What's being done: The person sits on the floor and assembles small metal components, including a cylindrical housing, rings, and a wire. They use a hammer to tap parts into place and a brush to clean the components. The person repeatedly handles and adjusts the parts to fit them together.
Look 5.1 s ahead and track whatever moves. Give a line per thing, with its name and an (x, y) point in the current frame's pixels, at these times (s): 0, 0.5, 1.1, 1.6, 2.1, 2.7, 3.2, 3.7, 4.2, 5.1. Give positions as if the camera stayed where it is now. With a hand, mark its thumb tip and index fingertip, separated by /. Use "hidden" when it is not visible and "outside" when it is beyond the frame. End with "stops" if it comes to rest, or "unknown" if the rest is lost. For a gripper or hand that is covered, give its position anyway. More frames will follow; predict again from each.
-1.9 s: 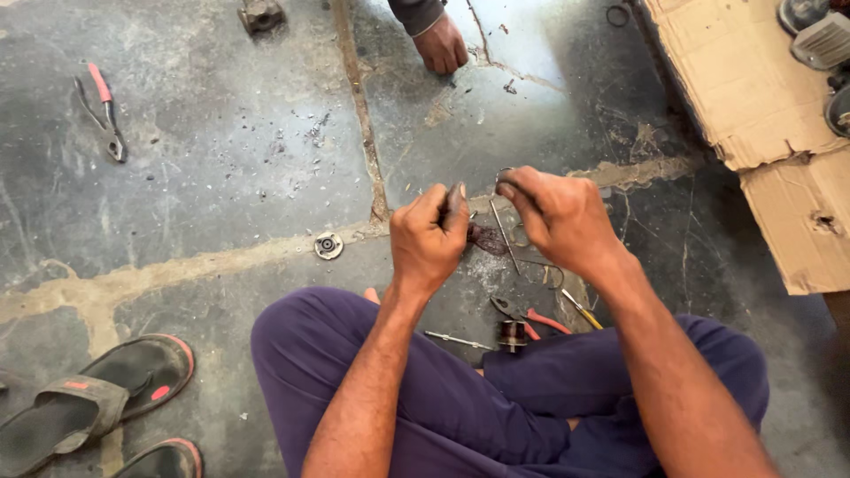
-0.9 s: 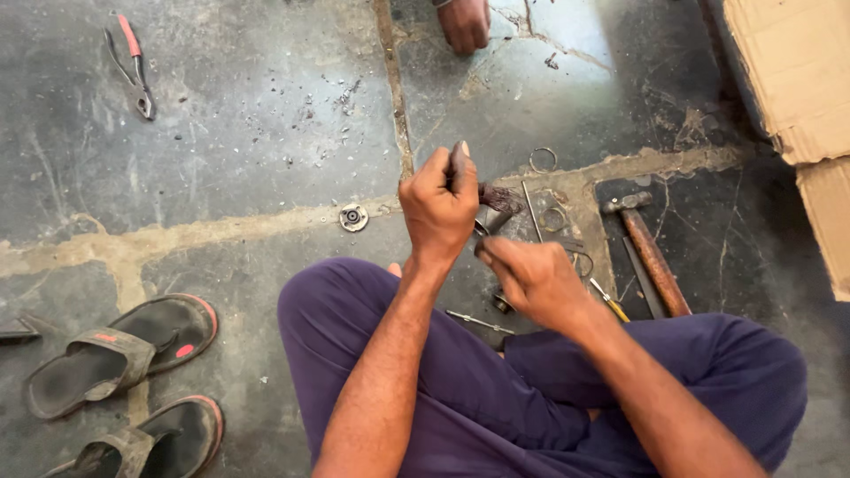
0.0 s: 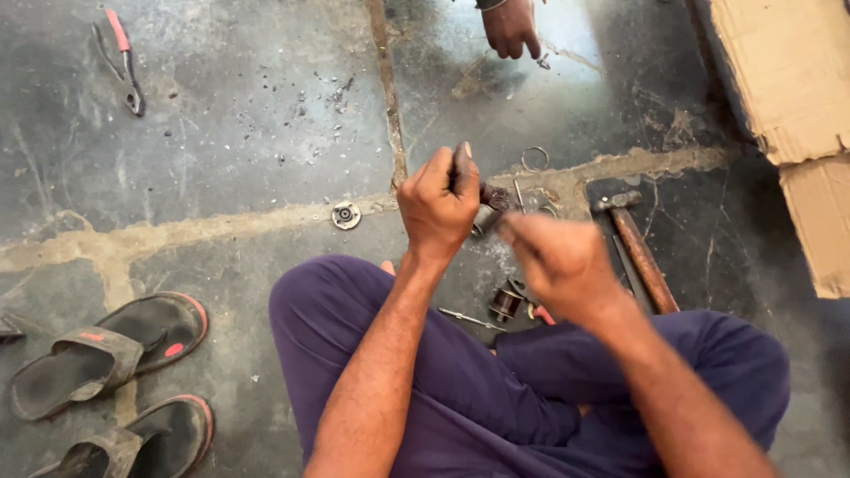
bundle of dark copper wire: (493, 197) (494, 202) (498, 212) (503, 215) (500, 208) (501, 211) (501, 210) (503, 217) (510, 221) (499, 221)
small spool wound with copper wire: (505, 304) (516, 312) (520, 319) (522, 316) (521, 314) (516, 313) (517, 315) (518, 316) (521, 320) (503, 335)
left hand: (466, 151)/(454, 175) (468, 153)/(455, 177) (479, 160)/(462, 188) (489, 166)/(471, 187) (480, 161)/(464, 188) (476, 162)/(462, 185) (478, 164)/(464, 188) (480, 164)/(464, 192) (486, 164)/(472, 195) (481, 172)/(466, 198)
right hand: (516, 244)/(506, 230) (490, 237)/(487, 231) (511, 200)/(507, 197) (538, 197)/(536, 185) (518, 241)/(515, 232) (509, 272)/(502, 260) (492, 287)/(487, 277) (501, 257)/(493, 247) (525, 225)/(509, 209) (525, 247)/(516, 237)

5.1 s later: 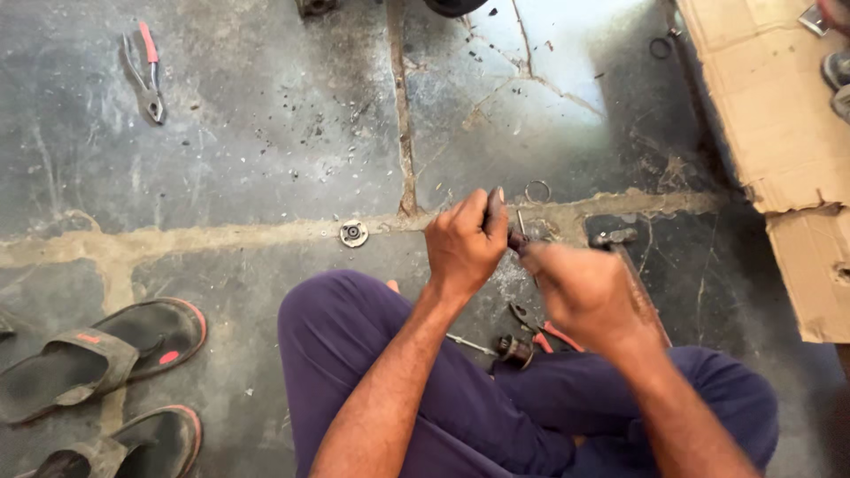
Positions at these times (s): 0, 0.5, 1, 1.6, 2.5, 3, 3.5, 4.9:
bundle of dark copper wire: (515, 240) (511, 229) (549, 267) (545, 259) (539, 252) (559, 270) (567, 290) (550, 274)
small spool wound with copper wire: (515, 351) (521, 340) (513, 338) (523, 334) (532, 327) (536, 323) (532, 325) (543, 340)
left hand: (501, 192)/(485, 216) (484, 183)/(477, 209) (545, 225)/(526, 233) (535, 210)/(514, 221) (522, 199)/(509, 216) (561, 231)/(543, 235) (570, 246)/(550, 253) (553, 236)/(532, 242)
right hand: (540, 267)/(532, 257) (510, 265)/(505, 262) (565, 236)/(567, 226) (579, 247)/(570, 241) (530, 305)/(519, 298) (571, 285)/(563, 277) (590, 265)/(584, 256) (569, 283)/(566, 277)

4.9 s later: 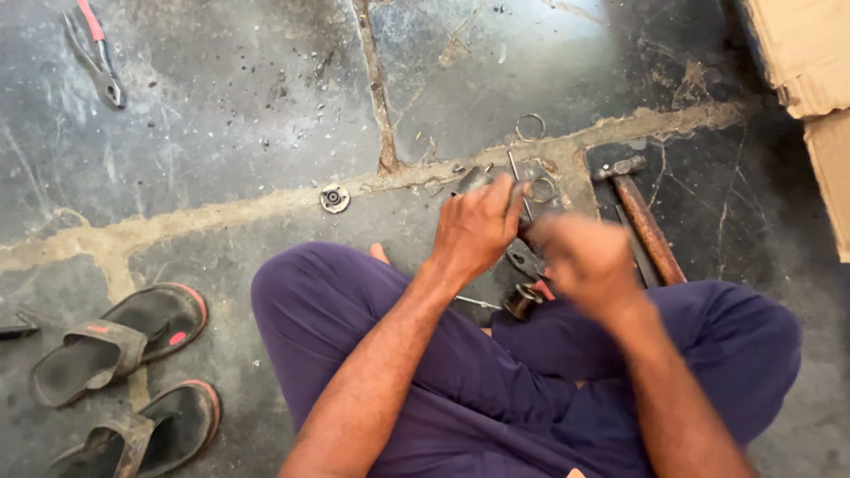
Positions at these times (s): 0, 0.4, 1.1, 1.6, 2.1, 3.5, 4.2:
small spool wound with copper wire: (521, 301) (519, 298) (516, 291) hidden hidden (497, 300) (505, 309)
left hand: (526, 188)/(506, 195) (506, 173)/(494, 180) (516, 184)/(497, 187) (496, 170)/(484, 180) (500, 173)/(490, 181) (506, 186)/(491, 193) (491, 175)/(490, 183)
right hand: (547, 238)/(543, 232) (497, 282)/(495, 273) (541, 255)/(531, 245) (509, 280)/(501, 273) (489, 282)/(487, 269) (544, 202)/(541, 199) (540, 197)/(530, 185)

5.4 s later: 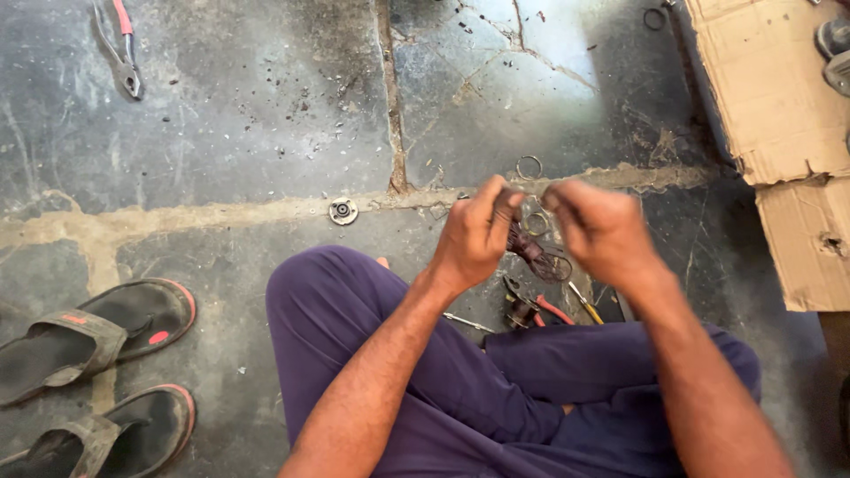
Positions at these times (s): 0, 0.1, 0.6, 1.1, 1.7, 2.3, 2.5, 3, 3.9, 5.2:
bundle of dark copper wire: (527, 248) (527, 245) (530, 248) (526, 253) (518, 240) (522, 237) (529, 253) (520, 231) (530, 247) (522, 234)
small spool wound with copper wire: (519, 313) (521, 313) (515, 305) (508, 304) (524, 310) (529, 310) (531, 310) (534, 310) (539, 310) hidden
left hand: (516, 197)/(510, 202) (509, 185)/(506, 194) (520, 194)/(513, 199) (522, 199)/(505, 202) (526, 201)/(509, 202) (509, 187)/(500, 193) (524, 202)/(513, 204) (505, 180)/(494, 192) (527, 204)/(512, 206) (509, 183)/(497, 195)
right hand: (559, 205)/(551, 200) (528, 250)/(513, 232) (560, 196)/(558, 190) (551, 221)/(551, 210) (546, 260)/(537, 251) (516, 297)/(506, 282) (558, 225)/(550, 215) (514, 299)/(509, 282) (557, 244)/(550, 234) (504, 310)/(499, 294)

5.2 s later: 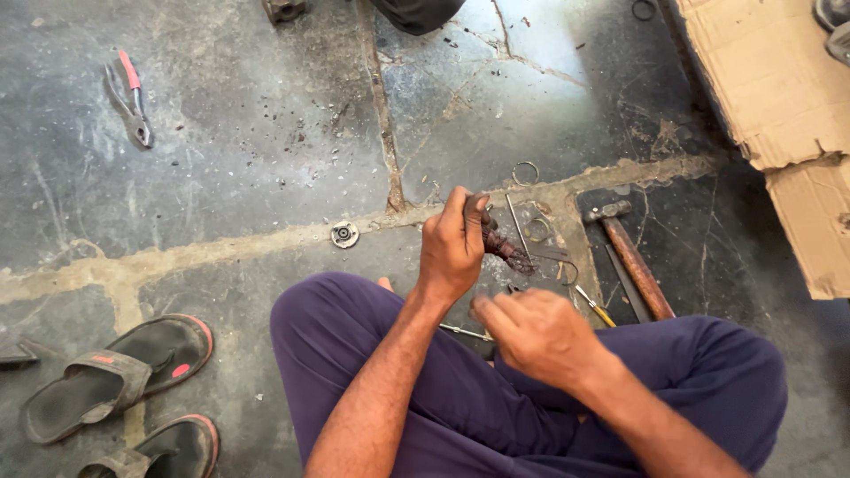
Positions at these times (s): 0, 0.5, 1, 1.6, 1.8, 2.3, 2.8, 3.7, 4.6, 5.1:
bundle of dark copper wire: (501, 246) (503, 249) (517, 268) (511, 257) (524, 278) (517, 237) (517, 228) (501, 227) (506, 229) (516, 269)
small spool wound with copper wire: hidden (539, 329) (540, 333) (545, 334) (547, 334) (539, 327) (551, 316) (542, 327) stops
left hand: (482, 197)/(473, 210) (486, 205)/(486, 214) (504, 221)/(494, 224) (498, 215)/(482, 219) (525, 238)/(509, 240) (509, 219)/(509, 219) (519, 235)/(511, 220) (514, 236)/(506, 218) (513, 239)/(512, 218) (521, 282)/(521, 263)
right hand: (491, 323)/(484, 308) (508, 255)/(500, 247) (539, 239)/(532, 232) (519, 315)/(506, 303) (555, 248)/(553, 235) (522, 274)/(518, 263) (536, 266)/(533, 257) (519, 271)/(515, 263) (521, 268)/(511, 262) (559, 244)/(557, 244)

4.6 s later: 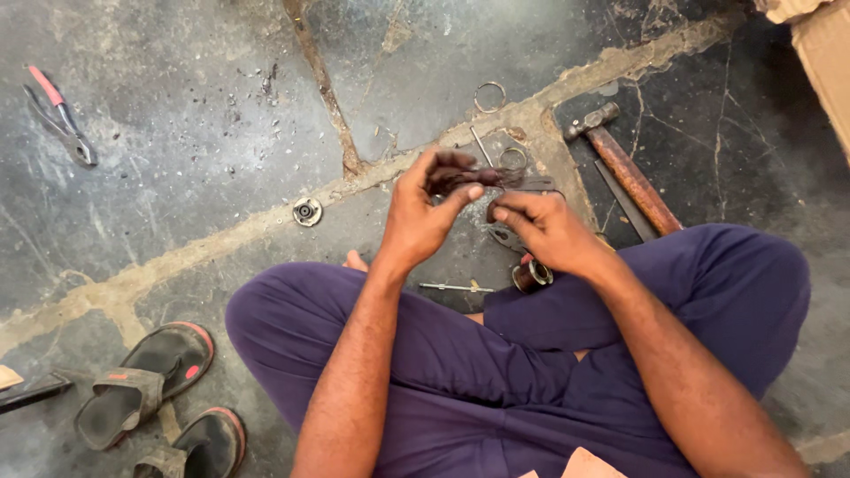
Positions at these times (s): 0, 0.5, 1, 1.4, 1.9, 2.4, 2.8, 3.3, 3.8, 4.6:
bundle of dark copper wire: (471, 177) (491, 220) (459, 167) (486, 214) (467, 183) (459, 179) (478, 206) (468, 181) (448, 168) (464, 172)
left hand: (476, 191)/(470, 166) (495, 236)/(492, 214) (462, 177)/(459, 154) (488, 224)/(500, 204) (469, 195)/(472, 171) (471, 189)/(477, 164) (481, 222)/(491, 204) (466, 195)/(471, 171) (454, 176)/(459, 155) (466, 184)/(482, 156)
right hand: (501, 214)/(492, 208) (539, 179)/(539, 177) (500, 210)/(496, 201) (523, 188)/(522, 179) (504, 220)/(500, 208) (503, 203)/(495, 194) (527, 191)/(523, 183) (511, 205)/(506, 197) (495, 209)/(491, 200) (511, 197)/(515, 173)

